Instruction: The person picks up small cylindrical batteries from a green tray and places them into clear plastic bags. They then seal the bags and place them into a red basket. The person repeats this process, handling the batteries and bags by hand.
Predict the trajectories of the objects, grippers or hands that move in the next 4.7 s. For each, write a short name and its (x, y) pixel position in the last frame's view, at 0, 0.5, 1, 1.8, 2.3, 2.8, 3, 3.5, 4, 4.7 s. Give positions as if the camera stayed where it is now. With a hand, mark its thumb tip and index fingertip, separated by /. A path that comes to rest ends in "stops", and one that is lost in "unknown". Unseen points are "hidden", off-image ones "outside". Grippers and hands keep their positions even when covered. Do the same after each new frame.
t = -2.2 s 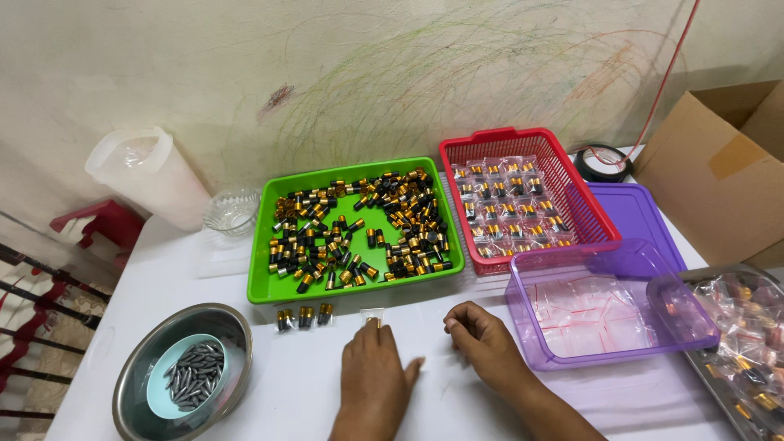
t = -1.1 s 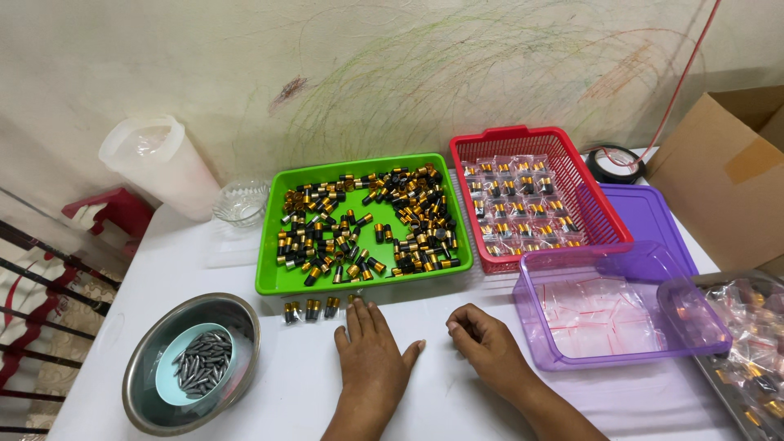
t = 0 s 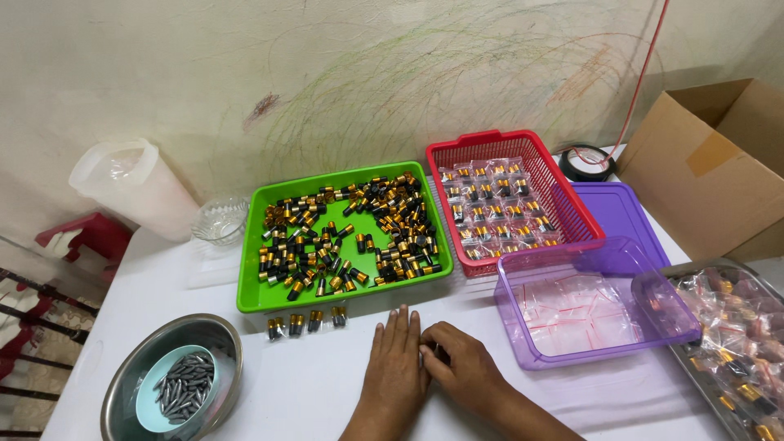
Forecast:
left hand: (424, 353)/(416, 314) (420, 348)/(428, 321) (299, 288)/(320, 287) (366, 250)/(370, 252) (354, 262)/(371, 254) (359, 266)/(366, 255) (355, 261)/(367, 240) (361, 263)/(359, 265) (347, 272)/(354, 271) (372, 268)/(362, 266)
right hand: (425, 353)/(425, 354) (417, 360)/(415, 342) (379, 389)/(371, 354) (364, 386)/(367, 379) (352, 379)/(367, 377) (355, 380)/(369, 376) stops

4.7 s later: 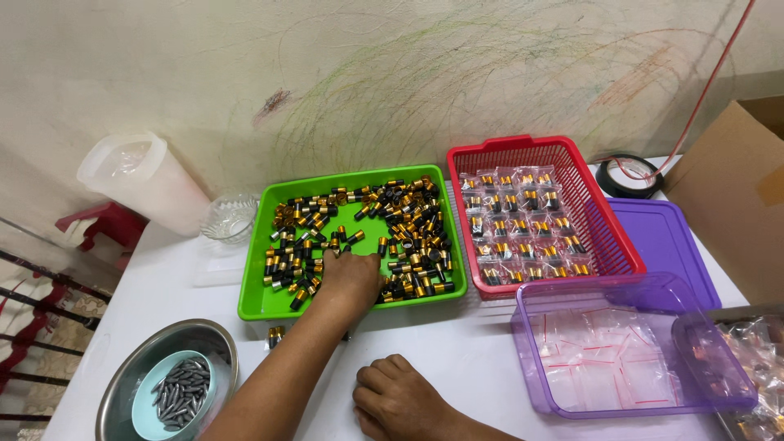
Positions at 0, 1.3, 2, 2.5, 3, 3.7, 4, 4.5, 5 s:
black and gold battery: hidden hidden (379, 317) (419, 345) (434, 350) (437, 356) (440, 347) (437, 357) (438, 361)
left hand: (382, 278)/(371, 274) (373, 277)/(370, 275) (384, 327)/(383, 319) (412, 349)/(415, 337) stops
right hand: (357, 407)/(367, 400) (359, 406)/(367, 403) (396, 383)/(395, 369) (432, 367)/(422, 342) (438, 358)/(431, 348) (437, 359)/(433, 350) (437, 359)/(441, 344) (434, 367)/(439, 366) (433, 368)/(441, 370)

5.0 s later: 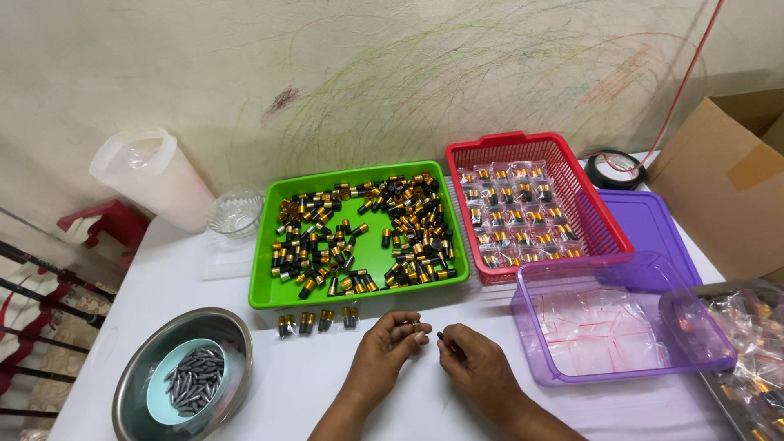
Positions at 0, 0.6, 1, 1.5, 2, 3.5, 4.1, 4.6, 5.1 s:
left hand: (421, 335)/(420, 321) (421, 335)/(420, 320) (422, 336)/(420, 320) (423, 340)/(419, 329) (421, 334)/(423, 318) (389, 271)/(385, 261) (398, 280)/(401, 260) (411, 281)/(406, 262) (407, 281)/(394, 268)
right hand: (441, 347)/(448, 349) (441, 348)/(448, 342) (440, 347)/(446, 349) (440, 347)/(442, 337) (455, 337)/(443, 325) (444, 344)/(442, 331) stops

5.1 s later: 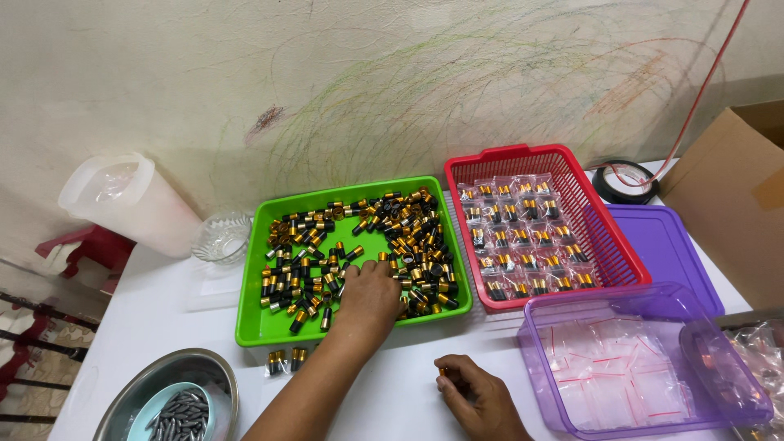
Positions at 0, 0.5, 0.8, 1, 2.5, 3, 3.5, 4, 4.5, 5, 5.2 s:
black and gold battery: (441, 372) (445, 369) (445, 368) (443, 372) (441, 380) (433, 385) (434, 387) (437, 377) (439, 367) (438, 379) (440, 384)
black and gold battery: hidden hidden (412, 315) (416, 345) (426, 371) (426, 383) (426, 384) (431, 386) (436, 389) hidden hidden
left hand: (404, 308)/(390, 293) (408, 299)/(390, 288) (415, 323)/(407, 325) (418, 356)/(419, 342) (432, 378)/(432, 382) (436, 389)/(423, 411) (439, 398)/(429, 411) (436, 408)/(439, 413) (427, 368)/(435, 381) (426, 374)/(429, 393) (436, 380)/(433, 399)
right hand: (442, 382)/(437, 368) (442, 380)/(438, 367) (442, 382)/(442, 358) (440, 382)/(441, 375) (435, 400)/(431, 367) (433, 410)/(423, 370) (435, 411)/(421, 372) (435, 400)/(431, 399) (450, 377)/(446, 374) (446, 385)/(444, 378) (446, 385)/(446, 383)

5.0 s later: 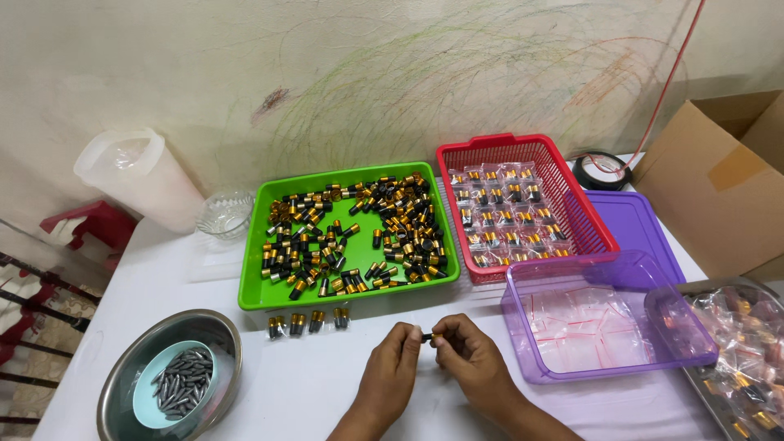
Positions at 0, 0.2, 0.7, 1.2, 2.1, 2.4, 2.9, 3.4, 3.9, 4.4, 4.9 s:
left hand: (418, 331)/(421, 349) (427, 336)/(424, 353) (430, 346)/(427, 353) (432, 346)/(427, 356) (422, 334)/(411, 375) (434, 347)/(429, 359) (426, 338)/(423, 366) (431, 342)/(433, 359) (423, 333)/(419, 370) stops

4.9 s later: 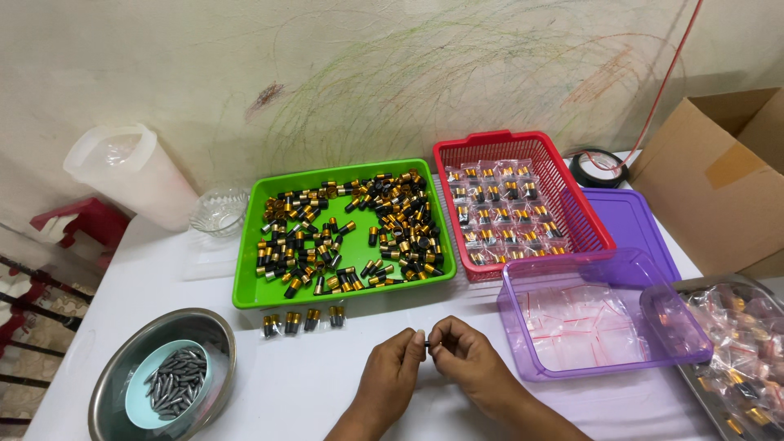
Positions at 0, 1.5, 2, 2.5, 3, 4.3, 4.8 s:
black and gold battery: (428, 345) (430, 339) (433, 339) (430, 343) (428, 348) (432, 328) hidden
left hand: (421, 335)/(418, 362) (427, 337)/(424, 355) (430, 342)/(424, 355) (423, 337)/(424, 355) (423, 335)/(422, 361) (410, 331)/(421, 335) (417, 331)/(424, 327)
right hand: (432, 348)/(435, 346) (434, 338)/(436, 338) (437, 332)/(440, 339) (435, 339)/(435, 340) (431, 347)/(432, 346) (443, 326)/(435, 323) (449, 338)/(436, 330)

